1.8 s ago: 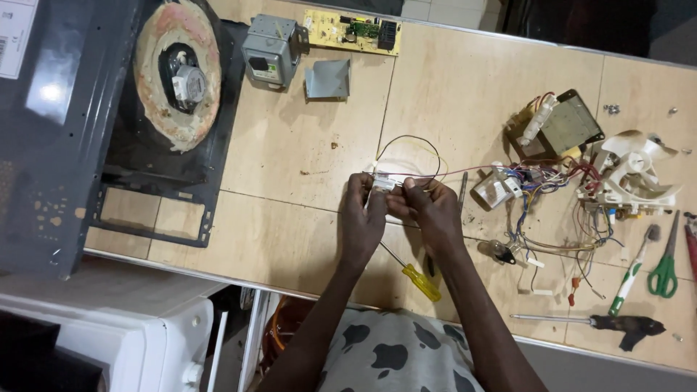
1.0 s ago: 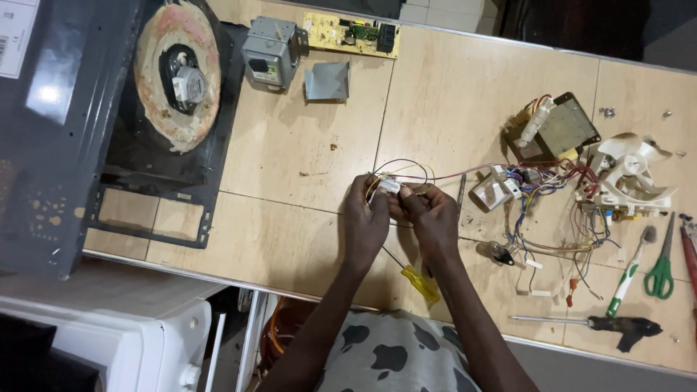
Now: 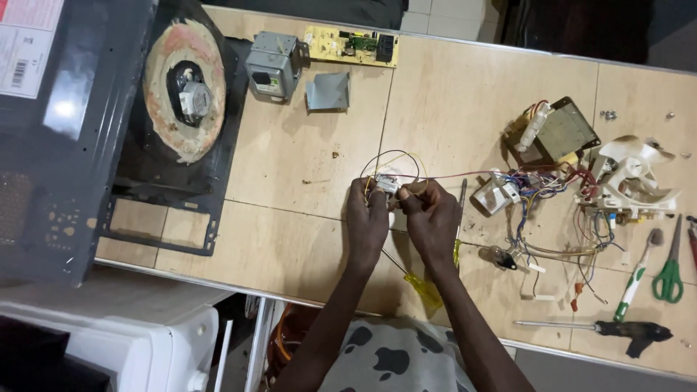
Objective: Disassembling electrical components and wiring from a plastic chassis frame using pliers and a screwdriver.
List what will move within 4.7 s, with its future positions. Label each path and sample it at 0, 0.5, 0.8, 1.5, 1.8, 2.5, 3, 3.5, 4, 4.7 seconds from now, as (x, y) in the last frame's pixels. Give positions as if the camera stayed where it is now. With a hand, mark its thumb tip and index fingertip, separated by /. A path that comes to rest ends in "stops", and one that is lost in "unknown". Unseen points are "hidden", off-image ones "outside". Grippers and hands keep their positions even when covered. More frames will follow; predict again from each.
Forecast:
grey plastic switch frame with wires: (387, 193) (391, 203) (396, 207) (391, 214) (386, 231) (388, 229) (390, 229) (393, 195) (394, 196) (395, 229)
left hand: (376, 192)/(380, 186) (385, 194)/(391, 190) (388, 197)/(395, 190) (391, 195)/(396, 189) (393, 183)/(399, 201) (390, 186)/(402, 203) (391, 188)/(403, 206) (391, 196)/(386, 198) (390, 194)/(389, 194) (379, 190)/(398, 192)
right hand: (401, 190)/(401, 194) (411, 190)/(413, 189) (415, 197)/(415, 201) (417, 196)/(417, 200) (412, 204)/(415, 208) (408, 201)/(414, 208) (414, 201)/(416, 209) (401, 211)/(410, 195) (410, 200)/(410, 201) (429, 244)/(443, 240)

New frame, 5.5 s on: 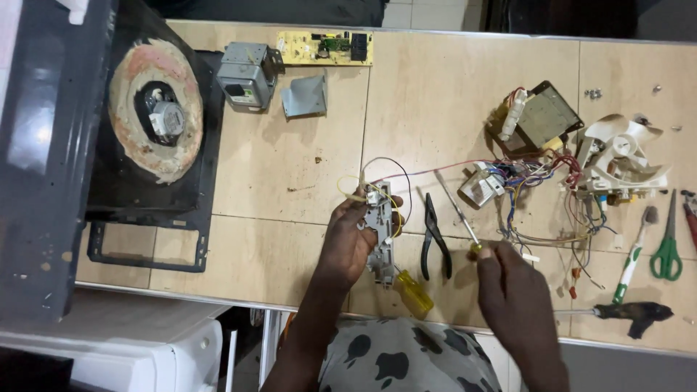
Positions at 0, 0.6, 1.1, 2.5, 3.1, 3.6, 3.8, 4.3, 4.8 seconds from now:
grey plastic switch frame with wires: (381, 232) (369, 235) (360, 233) (373, 221) (369, 226) (367, 232) (367, 225) (375, 223) (373, 219)
black needle-nose pliers: (432, 232) (432, 232) (432, 232) hidden (436, 233) (424, 255) (430, 261) (395, 298) (389, 239)
yellow-handled flathead screwdriver: (464, 222) (452, 235) stops
left hand: (371, 199)/(379, 190) (366, 197)/(378, 195) (362, 187)/(375, 193) (365, 184)/(366, 192) (372, 179)/(372, 188) (369, 187)/(376, 193) (369, 182)/(378, 184) stops
right hand: (486, 251)/(473, 260) (444, 256)/(461, 255) (520, 321)/(520, 319) (386, 206)/(390, 203) (452, 277)/(448, 263) (430, 262)/(439, 272) (437, 280)/(425, 286) (405, 318)/(379, 329) (400, 261)/(382, 266)

